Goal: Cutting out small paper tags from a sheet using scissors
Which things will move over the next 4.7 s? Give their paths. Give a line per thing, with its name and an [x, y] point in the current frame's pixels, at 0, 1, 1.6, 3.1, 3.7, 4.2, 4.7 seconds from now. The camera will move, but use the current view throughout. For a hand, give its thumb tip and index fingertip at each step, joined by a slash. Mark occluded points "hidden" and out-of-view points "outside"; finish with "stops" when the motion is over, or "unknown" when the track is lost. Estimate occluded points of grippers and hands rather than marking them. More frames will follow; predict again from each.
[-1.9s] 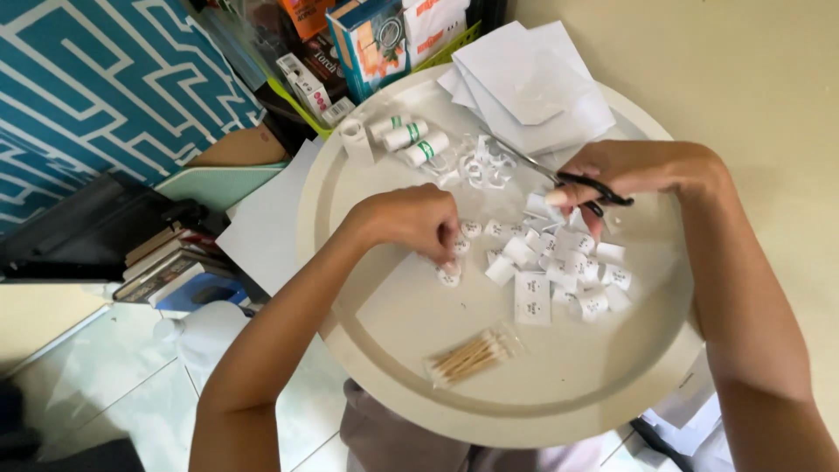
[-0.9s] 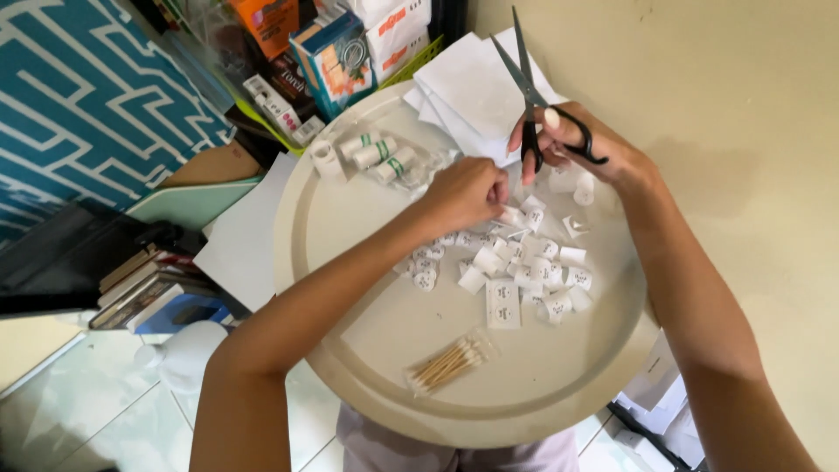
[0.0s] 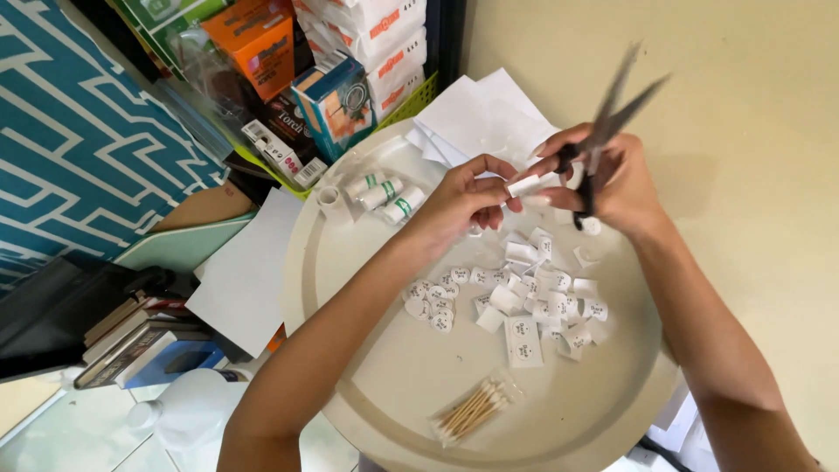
black-handled scissors: [596, 138] [597, 93] [541, 125] [510, 178] stops
white printed paper tag: [524, 186] [501, 149] [475, 129] [479, 148] stops
left hand: [507, 197]/[515, 177] [497, 148]/[493, 117] [469, 134]/[459, 117] [482, 152]/[473, 147] [480, 152]/[472, 150] [472, 150]/[462, 139] [477, 169]/[467, 149]
right hand: [534, 205]/[546, 157] [519, 148]/[534, 106] [512, 200]/[492, 156] [485, 257]/[495, 230] [491, 268]/[489, 221] [489, 267]/[490, 224] [488, 262]/[490, 222]

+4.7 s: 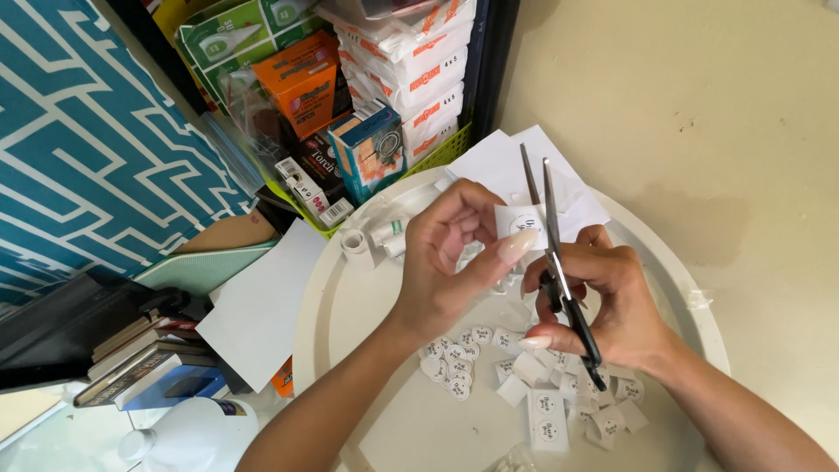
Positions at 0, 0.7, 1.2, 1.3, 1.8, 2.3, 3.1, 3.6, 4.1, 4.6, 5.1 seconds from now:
white printed paper tag: [522, 227] [511, 227] [514, 229] [517, 226] [513, 225] [509, 223] [509, 232] [511, 235] [509, 235] [506, 235] [499, 232]
left hand: [521, 249]/[509, 223] [511, 235]/[499, 231] [503, 244]/[503, 236] [510, 247]/[511, 239] [518, 241]/[505, 235] [512, 235]/[499, 233] [515, 242]/[503, 246] [520, 246]/[502, 251] [511, 239]/[498, 245] [505, 237]/[497, 244] [493, 232]/[490, 241]
right hand: [523, 347]/[526, 298] [524, 352]/[530, 311] [529, 358]/[534, 315] [528, 354]/[531, 309] [526, 358]/[527, 307] [527, 353]/[531, 309] [538, 369]/[530, 311] [540, 368]/[534, 312] [537, 365]/[536, 315] [536, 364]/[536, 316] [530, 366]/[534, 319]

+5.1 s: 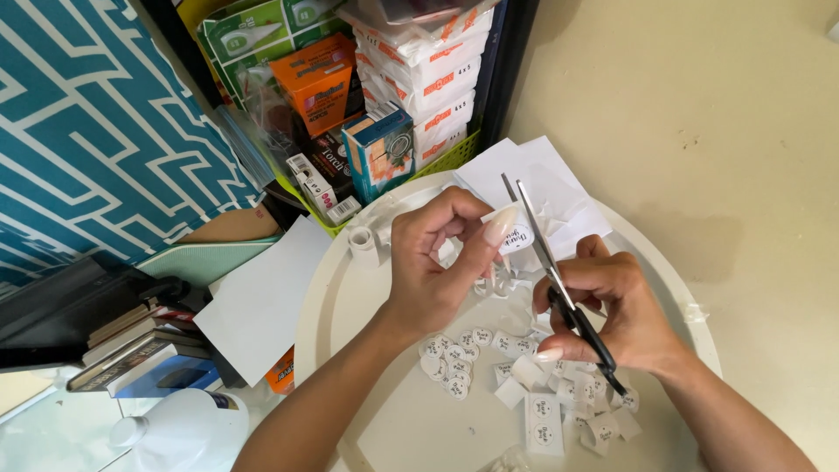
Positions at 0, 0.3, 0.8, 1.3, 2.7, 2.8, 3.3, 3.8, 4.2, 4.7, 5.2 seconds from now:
white printed paper tag: [510, 229] [508, 227] [521, 223] [522, 227] [527, 208] [524, 211] [534, 221] [531, 221] [529, 222] [524, 228] [529, 235]
left hand: [504, 229]/[500, 238] [499, 225]/[495, 235] [523, 239]/[504, 258] [520, 240]/[498, 261] [515, 230]/[511, 231] [513, 229]/[514, 238] [523, 238]/[516, 249] [522, 234]/[514, 247] [514, 231]/[511, 245] [524, 244]/[514, 245] [528, 257]/[511, 259]
right hand: [533, 361]/[537, 318] [531, 354]/[537, 318] [536, 356]/[538, 313] [544, 356]/[542, 315] [526, 342]/[527, 306] [527, 347]/[523, 309] [545, 359]/[529, 314] [547, 360]/[534, 317] [542, 357]/[534, 315] [531, 357]/[526, 315] [549, 365]/[531, 320]

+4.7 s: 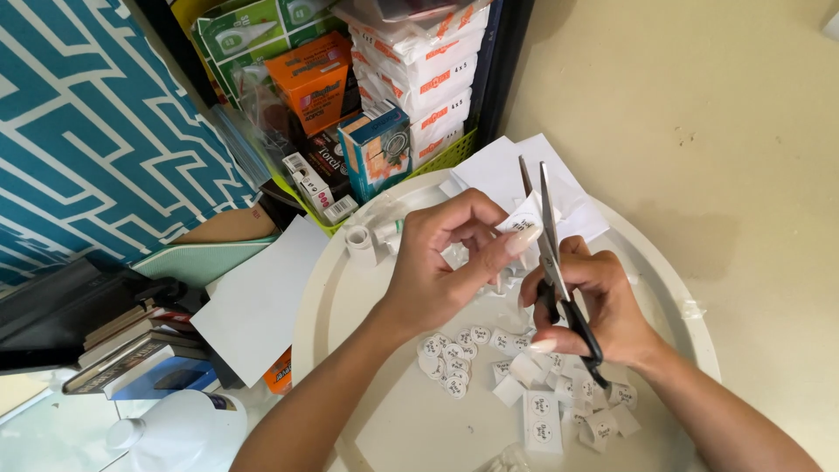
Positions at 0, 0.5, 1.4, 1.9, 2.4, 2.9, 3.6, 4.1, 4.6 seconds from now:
right hand: [529, 354]/[524, 311] [547, 361]/[529, 317] [539, 352]/[533, 313] [535, 353]/[533, 315] [535, 360]/[526, 315] [545, 358]/[528, 313] stops

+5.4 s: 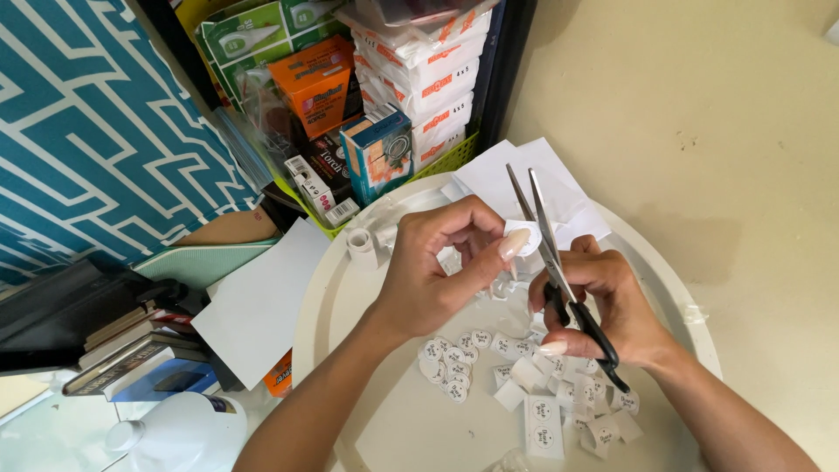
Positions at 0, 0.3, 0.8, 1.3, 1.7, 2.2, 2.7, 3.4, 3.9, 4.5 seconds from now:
black-handled scissors: [552, 267] [551, 267] [550, 267] [551, 269] [549, 269] [547, 270] [546, 270] [578, 259] [653, 215] [667, 224]
white printed paper tag: [522, 237] [521, 238] [521, 236] [522, 236] [518, 235] [514, 234] [509, 233] [516, 235] [544, 275] [552, 269]
left hand: [518, 248]/[507, 256] [517, 247]/[507, 254] [515, 243]/[506, 250] [516, 243]/[508, 249] [512, 243]/[504, 249] [506, 241]/[498, 248] [497, 232]/[494, 241] [506, 236]/[505, 242] [530, 279]/[527, 280] [542, 280]/[536, 260]
right hand: [543, 357]/[538, 317] [540, 359]/[539, 320] [541, 361]/[539, 320] [540, 360]/[536, 320] [539, 361]/[538, 319] [536, 355]/[537, 319] [532, 352]/[538, 321] [624, 348]/[552, 325] [558, 270]/[569, 231] [566, 251]/[594, 223]

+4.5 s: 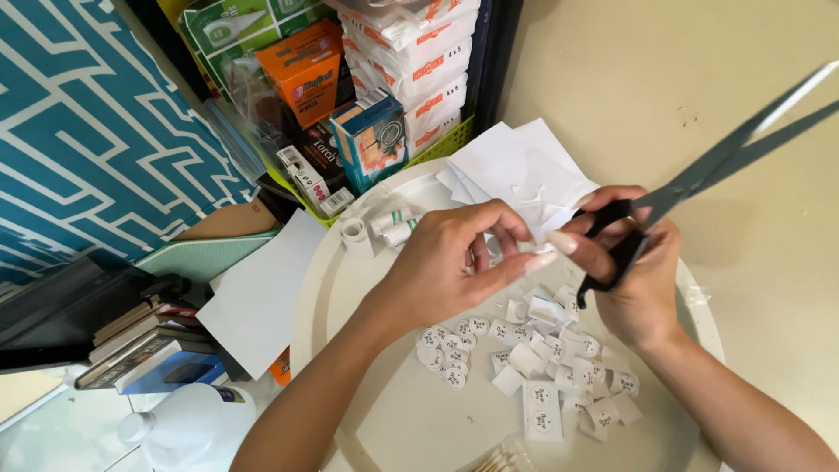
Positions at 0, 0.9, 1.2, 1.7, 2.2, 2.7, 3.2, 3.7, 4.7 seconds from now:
black-handled scissors: [659, 202] [607, 207] [546, 247] [550, 244] [548, 244] [545, 249] [542, 249] [540, 250] [534, 252]
white printed paper tag: [541, 252] [532, 220] [523, 210] [525, 216] [522, 218] [515, 221] [510, 220] [506, 219] [493, 218]
left hand: [531, 263]/[524, 244] [516, 229]/[516, 230] [505, 222]/[507, 225] [510, 234]/[509, 233] [506, 231]/[504, 236] [498, 234]/[497, 233] [493, 227]/[492, 231] [486, 222]/[490, 226] [476, 215]/[477, 221]
right hand: [556, 233]/[586, 203] [570, 293]/[544, 247] [535, 329]/[514, 291] [534, 333]/[524, 290] [532, 330]/[525, 294] [533, 336]/[531, 300] [528, 337]/[531, 302] stops

